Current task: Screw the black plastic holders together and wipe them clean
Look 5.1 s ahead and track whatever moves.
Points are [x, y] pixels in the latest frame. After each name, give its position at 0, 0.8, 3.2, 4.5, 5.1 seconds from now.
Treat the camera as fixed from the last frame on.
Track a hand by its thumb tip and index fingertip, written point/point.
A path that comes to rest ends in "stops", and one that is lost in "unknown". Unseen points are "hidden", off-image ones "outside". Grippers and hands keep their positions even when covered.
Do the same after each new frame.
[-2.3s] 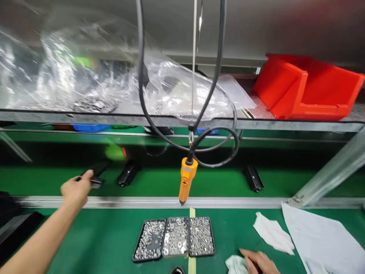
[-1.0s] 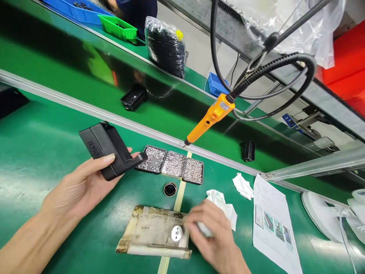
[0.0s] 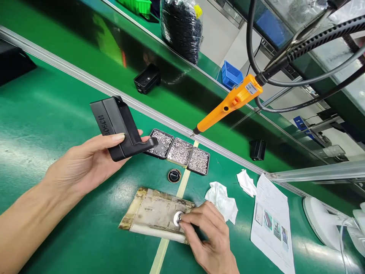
black plastic holder: [119, 128] [174, 182] [181, 220] stops
left hand: [127, 134]/[132, 123] [169, 179]/[179, 168] unknown
right hand: [186, 221]/[181, 219] [183, 230]/[167, 216] [217, 232]/[206, 202] [215, 198]/[203, 193] [213, 198]/[202, 194]

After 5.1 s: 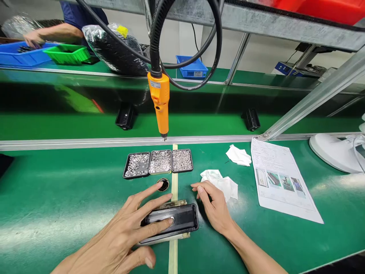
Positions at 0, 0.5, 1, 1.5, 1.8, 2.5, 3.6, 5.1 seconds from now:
orange electric screwdriver: [161, 104] [161, 104] [161, 104] [174, 125] [181, 145] [154, 160] [144, 171] [160, 155]
small silver screw: hidden hidden hidden hidden [158, 194] [156, 196] [154, 199] [132, 184]
left hand: [157, 243]/[176, 222] [145, 166]/[144, 167] [138, 176]/[144, 183] [149, 188]/[150, 187] [153, 194]/[154, 190] [153, 195]/[155, 191] [150, 197]/[155, 194] [168, 238]/[156, 204]
right hand: [200, 188]/[192, 188] [201, 188]/[192, 187] [190, 167]/[184, 162] [162, 126]/[166, 113] [171, 133]/[163, 139] [149, 155]/[141, 163] [134, 166]/[131, 174] [149, 155]/[150, 159]

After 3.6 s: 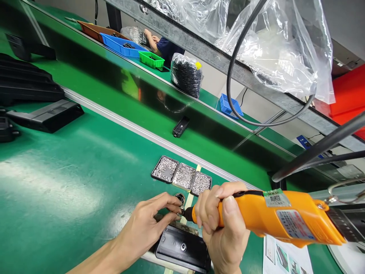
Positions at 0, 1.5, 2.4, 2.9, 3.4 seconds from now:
orange electric screwdriver: [265, 215] [218, 183] [265, 216] [263, 249] [225, 258]
small silver screw: [179, 214] [177, 193] [183, 218] [177, 240] [176, 236]
left hand: [176, 210]/[181, 210] [171, 265]/[183, 221] [176, 266]/[182, 225] [176, 265]/[181, 230] [175, 261]/[185, 229]
right hand: [226, 194]/[222, 199] [201, 175]/[200, 178] [261, 203]/[248, 204] [236, 236]/[226, 237] [216, 252]/[212, 269]

